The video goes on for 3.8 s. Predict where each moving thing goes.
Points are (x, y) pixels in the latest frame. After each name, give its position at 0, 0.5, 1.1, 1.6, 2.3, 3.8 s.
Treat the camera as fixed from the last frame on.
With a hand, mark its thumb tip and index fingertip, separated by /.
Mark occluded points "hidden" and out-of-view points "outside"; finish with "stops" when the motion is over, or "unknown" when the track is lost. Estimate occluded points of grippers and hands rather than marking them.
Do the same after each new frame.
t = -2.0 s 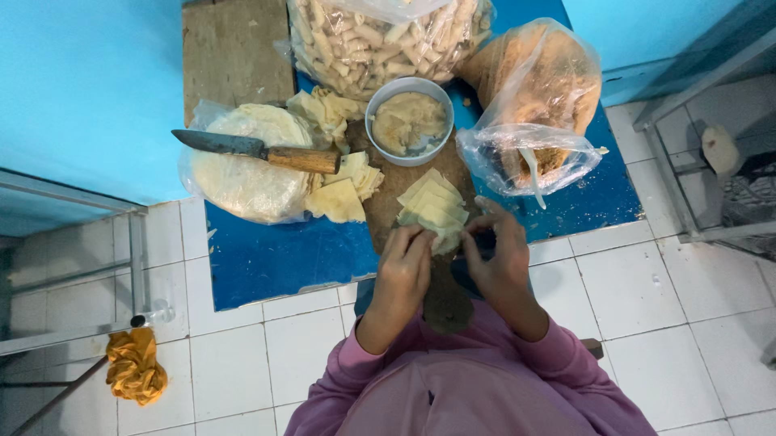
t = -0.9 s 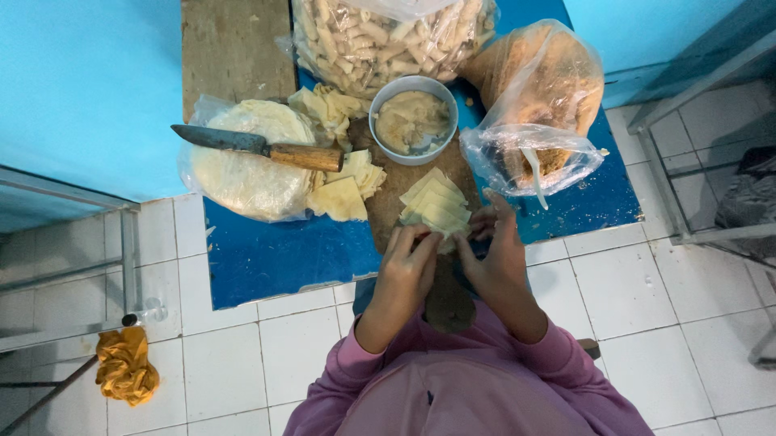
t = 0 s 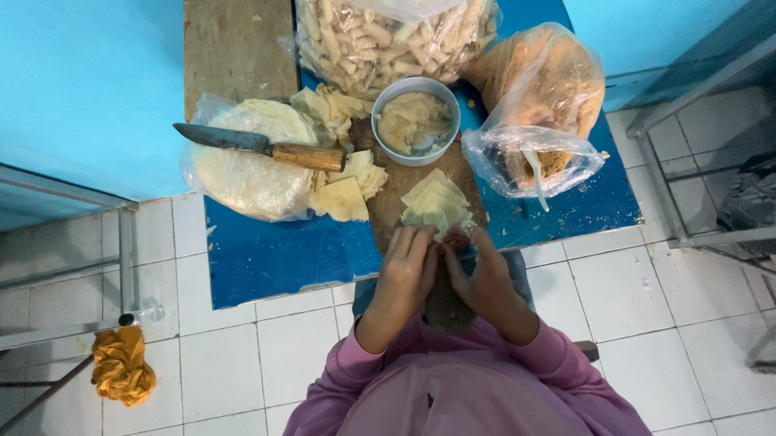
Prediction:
left hand: (432, 248)/(434, 232) (440, 264)/(435, 242) (430, 241)/(433, 235) (432, 249)/(436, 233) (428, 235)/(431, 227) (449, 237)/(422, 187)
right hand: (445, 251)/(455, 234) (451, 252)/(451, 229) (449, 237)/(444, 203) (451, 243)/(448, 223) (443, 237)/(440, 207) (454, 234)/(451, 190)

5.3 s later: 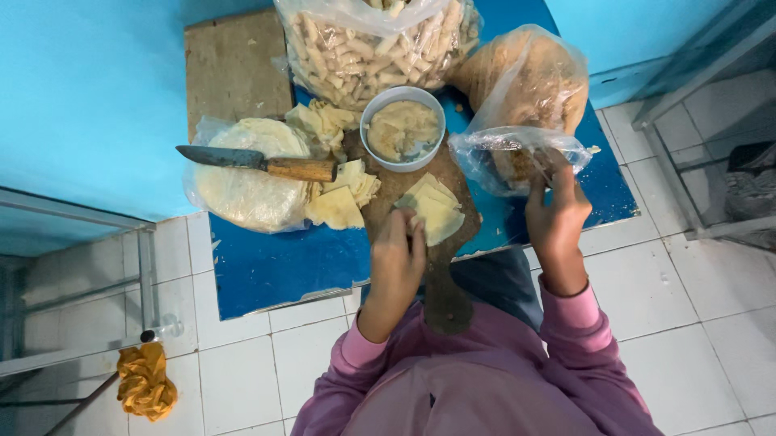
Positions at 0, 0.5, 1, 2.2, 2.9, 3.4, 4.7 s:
small pale plastic spoon: (542, 170) (561, 166) (455, 230) (530, 177) stops
left hand: (420, 224)/(412, 217) (410, 238)/(401, 219) (409, 242)/(398, 224) (417, 244)/(417, 234) (418, 250)/(420, 237) (426, 258)/(424, 239) (415, 238)/(417, 226)
right hand: (539, 170)/(550, 151) (583, 162)/(600, 147) (485, 229)/(493, 207) (454, 237)/(463, 211) (432, 254)/(437, 221) (441, 243)/(438, 216) (436, 235)/(423, 207)

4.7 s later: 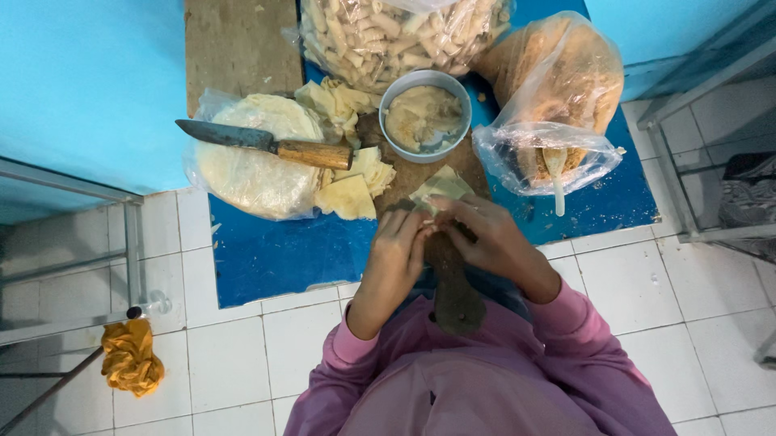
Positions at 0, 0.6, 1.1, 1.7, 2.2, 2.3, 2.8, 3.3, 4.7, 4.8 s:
small pale plastic spoon: (557, 178) (557, 178) (557, 178) (557, 178) (557, 178) (557, 178) (561, 171) (568, 167) (521, 195) (492, 200)
square pastry wrapper: (432, 211) (431, 209) (425, 199) (456, 233) hidden hidden hidden hidden hidden hidden
left hand: (424, 232)/(427, 220) (425, 229)/(428, 221) (410, 206)/(409, 183) (432, 234)/(416, 200) (428, 221)/(413, 196) (425, 221)/(412, 202) (426, 212)/(418, 200) (428, 203)/(418, 197) (412, 212)/(405, 201) (413, 217)/(408, 204)
right hand: (445, 230)/(435, 200) (444, 225)/(433, 199) (438, 207)/(430, 182) (454, 245)/(445, 179) (515, 146)/(545, 94) (535, 168)/(561, 141) (558, 176)/(582, 162) (568, 161)/(582, 148) (563, 193)/(567, 178) (529, 198)/(535, 181)

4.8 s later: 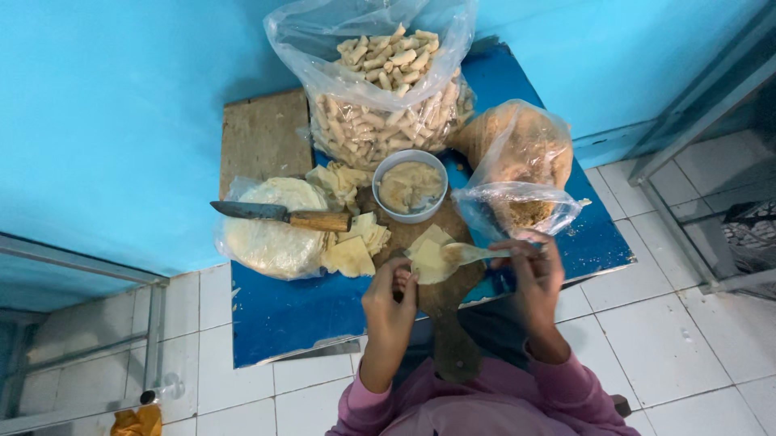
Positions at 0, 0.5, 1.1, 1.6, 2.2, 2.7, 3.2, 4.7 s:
small pale plastic spoon: (483, 253) (453, 279) (524, 228) stops
left hand: (413, 274)/(407, 262) (406, 275)/(399, 262) (419, 275)/(421, 268) (423, 282)/(424, 271) (426, 282)/(426, 272) (426, 284)/(424, 275) (423, 282)/(423, 273) (417, 269)/(421, 263)
right hand: (518, 249)/(521, 234) (475, 294)/(475, 291) (501, 252)/(518, 226) (451, 274)/(457, 248) (437, 278)/(445, 251) (446, 290)/(432, 272) (438, 286)/(432, 255) (436, 267)/(429, 236)

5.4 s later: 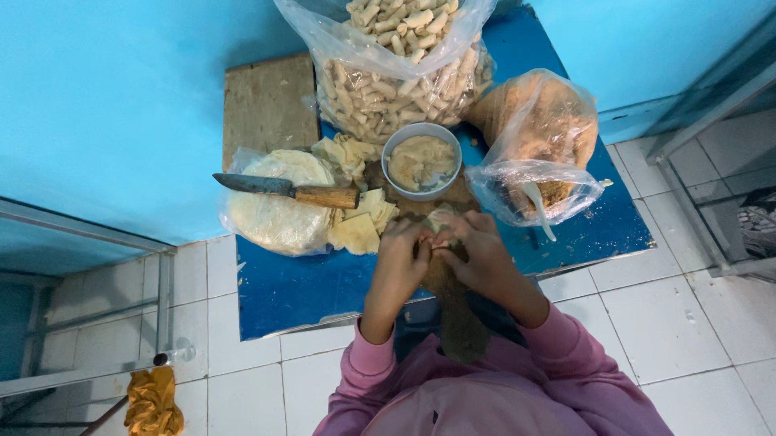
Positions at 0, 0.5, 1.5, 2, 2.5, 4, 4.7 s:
small pale plastic spoon: (540, 211) (540, 211) (540, 211) (540, 211) (540, 211) (481, 247) (473, 247)
square pastry wrapper: (435, 235) (431, 225) (450, 249) (453, 19) hidden hidden hidden
square pastry wrapper: (445, 219) (445, 219) (445, 219) (445, 219) (445, 219) (429, 258) (424, 259)
left hand: (428, 242)/(428, 236) (425, 237)/(428, 227) (455, 251)/(428, 207) (443, 238)/(425, 214) (428, 226)/(416, 216) (418, 264)/(409, 251) (422, 260)/(417, 239)
right hand: (442, 249)/(439, 217) (437, 238)/(432, 209) (456, 250)/(446, 207) (499, 96)/(537, 4) (533, 232)/(559, 198) (513, 240)/(517, 219) (505, 243)/(507, 222)

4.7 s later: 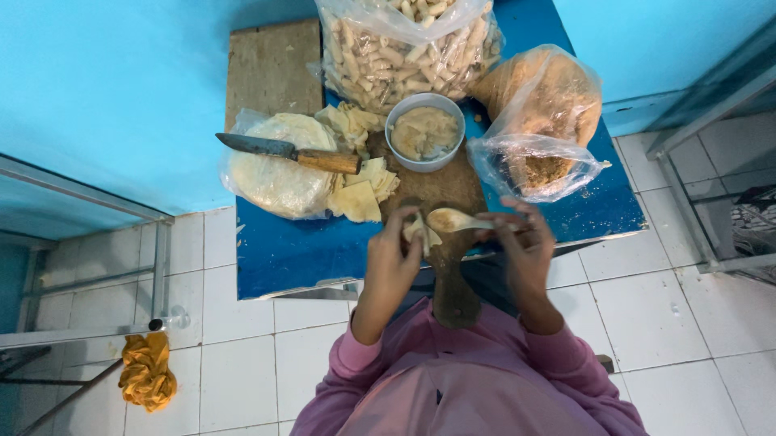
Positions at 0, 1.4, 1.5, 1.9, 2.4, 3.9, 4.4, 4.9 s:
small pale plastic spoon: (469, 222) (469, 230) (469, 233) (569, 193) (557, 184) stops
square pastry wrapper: (421, 233) (442, 223) (443, 223) (447, 223) (447, 222) (440, 219) stops
left hand: (419, 233)/(414, 212) (421, 227)/(418, 209) (422, 225)/(420, 208) (433, 226)/(432, 211) (434, 236)/(439, 223) (438, 239)/(438, 228) stops
right hand: (501, 220)/(504, 200) (489, 240)/(499, 221) (489, 241)/(497, 226) (577, 209)/(596, 199) (463, 240)/(473, 206) (460, 245)/(447, 220) (451, 234)/(450, 199) (452, 238)/(442, 212)

